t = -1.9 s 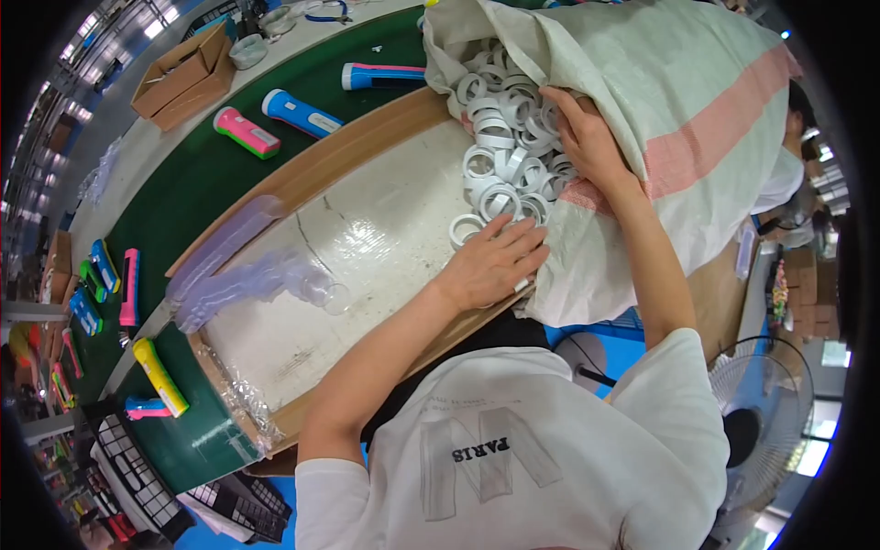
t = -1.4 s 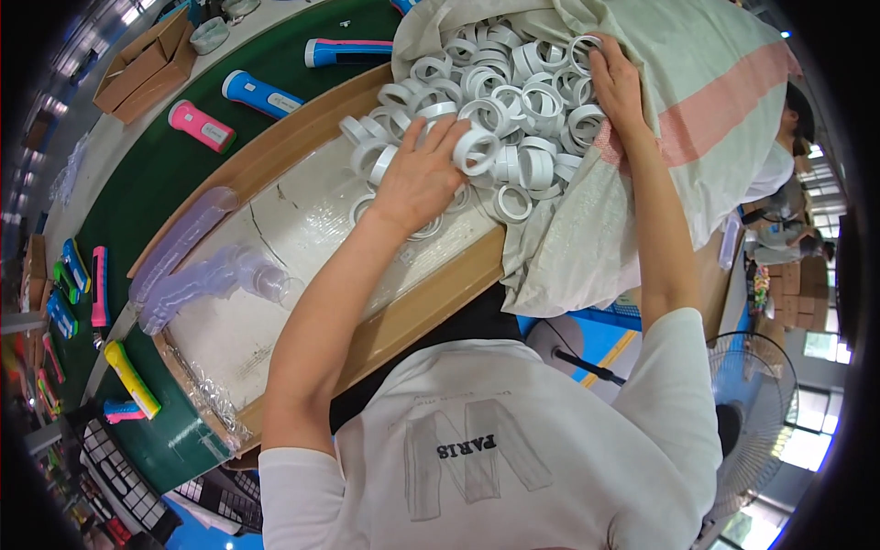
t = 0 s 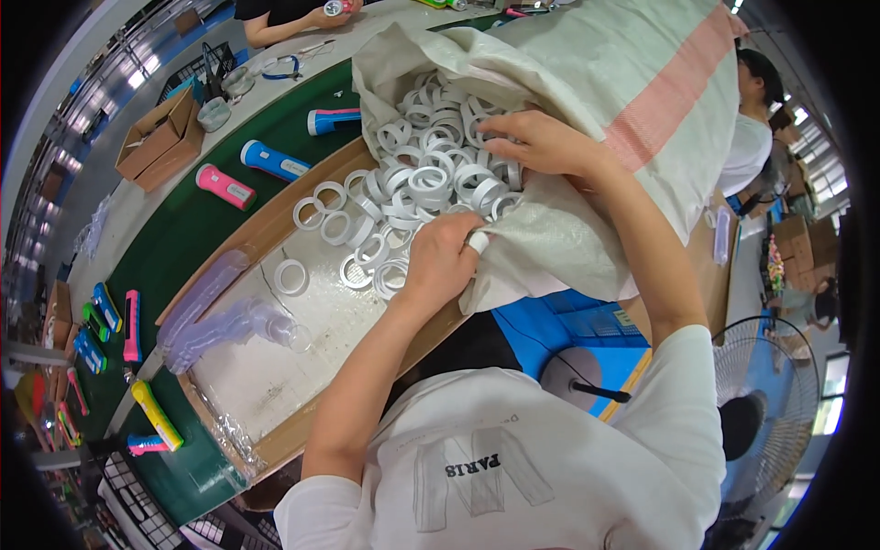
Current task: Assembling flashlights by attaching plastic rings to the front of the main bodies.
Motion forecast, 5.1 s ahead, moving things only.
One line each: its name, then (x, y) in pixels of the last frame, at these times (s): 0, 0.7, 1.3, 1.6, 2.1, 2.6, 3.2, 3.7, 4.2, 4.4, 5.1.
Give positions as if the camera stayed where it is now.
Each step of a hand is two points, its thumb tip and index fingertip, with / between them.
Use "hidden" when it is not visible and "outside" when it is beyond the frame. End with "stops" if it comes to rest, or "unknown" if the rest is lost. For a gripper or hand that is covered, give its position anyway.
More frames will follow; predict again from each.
woven sack with pink stripe: (605, 124) (594, 137) (628, 154) (619, 129) (580, 107) (579, 87) (590, 79) (590, 80) (624, 75) (623, 86) (619, 99)
heap of white plastic rings: (419, 179) (431, 164) (463, 171) stops
left hand: (483, 236)/(481, 228) (475, 177)/(478, 166) (505, 201)/(510, 180) (505, 159)/(509, 144) (469, 173)/(479, 157) (474, 204)/(483, 187) (530, 177)/(542, 154) (372, 3)/outside outside outside (510, 37)/(525, 28)
right hand: (494, 149)/(480, 131) (620, 144)/(621, 143) (642, 137)/(644, 132) (679, 116)/(667, 97) (636, 204)/(629, 185) (617, 321)/(657, 275) (520, 149)/(547, 114) (618, 261)/(620, 229) (737, 160)/(715, 101) (750, 186)/(738, 117) (582, 97)/(569, 64)

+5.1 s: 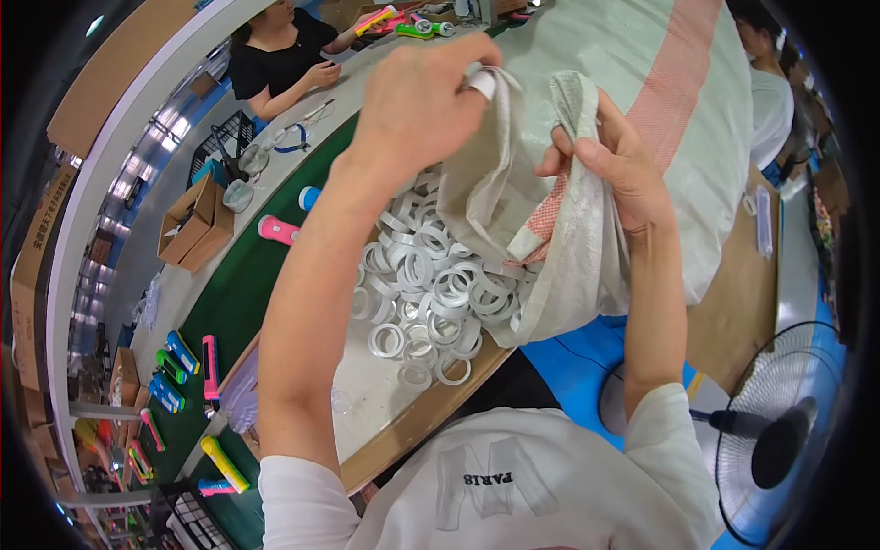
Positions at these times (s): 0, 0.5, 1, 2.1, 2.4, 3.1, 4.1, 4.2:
woven sack with pink stripe: (626, 124) (627, 143) (598, 146) (587, 120) (612, 124) (589, 134) (600, 139) (600, 134)
left hand: (473, 77)/(489, 58) (527, 108)/(543, 91) (436, 79)/(451, 73) (322, 26)/(332, 5) (558, 136)/(577, 122) (527, 176)/(529, 152) (528, 140)/(528, 127) (524, 125)/(529, 128)
right hand: (573, 142)/(556, 89) (525, 136)/(539, 76) (624, 81)/(615, 35) (540, 183)/(534, 103) (529, 177)/(549, 78) (553, 106)/(537, 110) (551, 128)/(552, 105) (549, 128)/(553, 105)

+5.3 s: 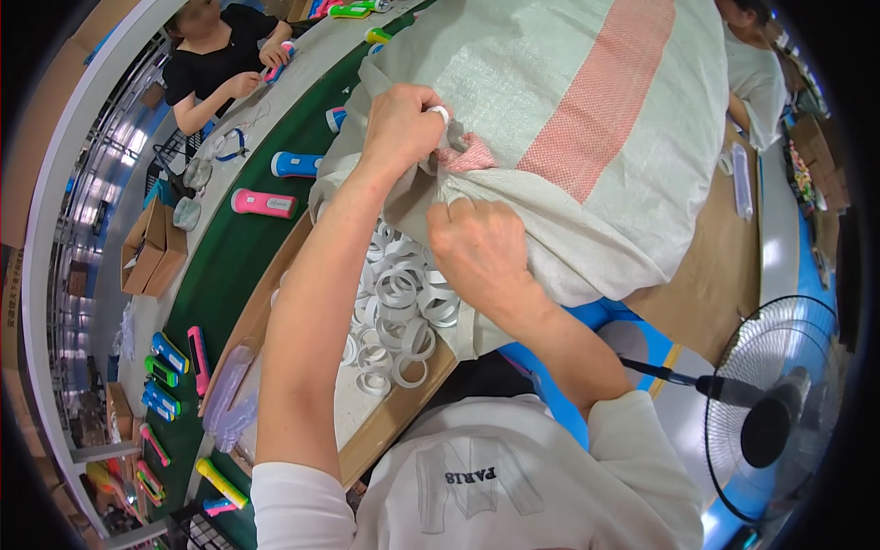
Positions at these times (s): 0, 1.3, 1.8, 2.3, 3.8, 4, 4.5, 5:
woven sack with pink stripe: (564, 131) (515, 119) (507, 126) (508, 133) (514, 168) (480, 150) (514, 153) (563, 155)
left hand: (447, 113)/(443, 115) (431, 208)/(435, 183) (428, 219)/(411, 186) (480, 252)/(471, 259) (448, 282)/(442, 272) (409, 288)/(404, 277) (408, 234)/(419, 219) (389, 165)/(384, 129)
right hand: (453, 234)/(454, 231) (454, 130)/(443, 131) (431, 168)/(423, 174) (439, 161)/(427, 166) (424, 114)/(434, 115) (394, 267)/(395, 262) (417, 261)/(419, 210) (428, 286)/(433, 272)

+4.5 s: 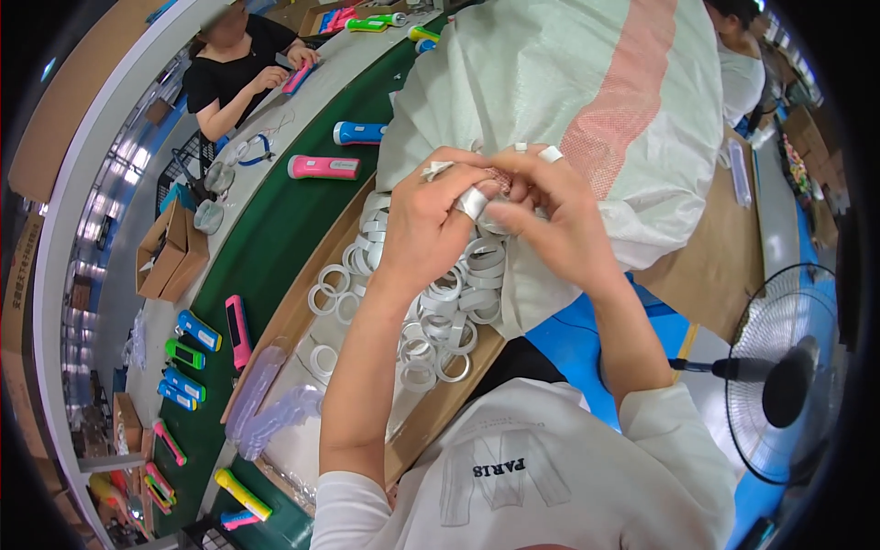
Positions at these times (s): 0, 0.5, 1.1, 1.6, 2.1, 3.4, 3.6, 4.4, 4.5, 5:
woven sack with pink stripe: (571, 124) (600, 129) (588, 155) (644, 136) (600, 130) (621, 167) (621, 153) (644, 146) (644, 144) (642, 168)
left hand: (484, 191)/(494, 178) (464, 137)/(460, 108) (503, 151)/(492, 150) (518, 182)/(523, 172) (514, 215)/(510, 197) (481, 112)/(489, 116) (475, 125)/(484, 129) (550, 200)/(586, 192) (533, 181)/(574, 159) (490, 187)/(507, 178)
right hand: (497, 210)/(499, 167) (500, 239)/(506, 224) (503, 286)/(526, 295) (510, 112)/(542, 122) (488, 155)/(496, 160) (499, 291)/(512, 284) (521, 282)/(529, 283) (517, 177)/(507, 171) (534, 153)/(507, 188) (553, 171)/(507, 211)

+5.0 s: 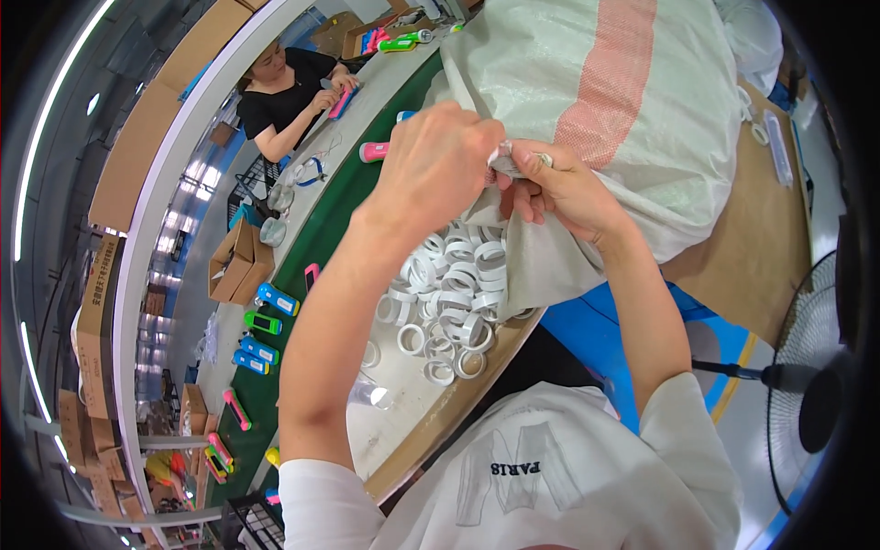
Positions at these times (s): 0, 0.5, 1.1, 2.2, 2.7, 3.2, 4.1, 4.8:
woven sack with pink stripe: (591, 124) (569, 125) (557, 115) (569, 125) (565, 129) (613, 92) (602, 147) (580, 114)
left hand: (474, 159)/(485, 151) (489, 181)/(506, 142) (516, 176)/(503, 159) (508, 159)/(498, 158) (516, 165)/(500, 162) (513, 173)/(503, 171) (511, 130)/(502, 134) (520, 198)/(518, 205)
right hand: (517, 140)/(493, 176) (513, 187)/(513, 187) (525, 143)/(524, 127) (534, 200)/(552, 198) (543, 235)/(551, 238) (521, 228)/(537, 231) (498, 333)/(514, 338) (503, 157)/(524, 168)

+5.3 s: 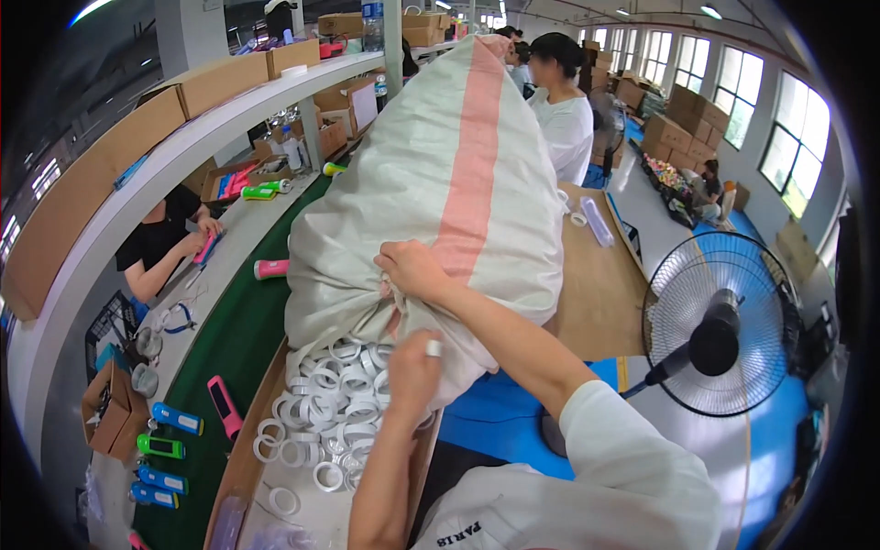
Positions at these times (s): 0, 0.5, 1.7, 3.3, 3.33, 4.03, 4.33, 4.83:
woven sack with pink stripe: (433, 220) (463, 202) (453, 224) (376, 302) stops
white plastic ring: hidden hidden hidden hidden hidden (279, 441) (278, 441) (282, 414)
clear plastic lens: hidden hidden hidden hidden hidden hidden (275, 442) (282, 414)
pink and blue flashlight: (224, 407) (224, 407) (224, 407) (224, 407) (224, 407) (224, 407) (224, 407) (242, 357)
left hand: (428, 331)/(428, 332) (407, 308)/(413, 315) (406, 317)/(416, 323) (232, 440)/(231, 425) (233, 453)/(233, 438) (300, 476)/(292, 469) (261, 438)/(256, 434) (267, 365)/(236, 354)
right hand: (389, 255)/(399, 260) (400, 266)/(407, 268) (400, 306)/(404, 290) (291, 443)/(287, 424) (293, 440)/(288, 422) (291, 459)/(269, 434) (288, 460)/(261, 421) (293, 435)/(267, 397)

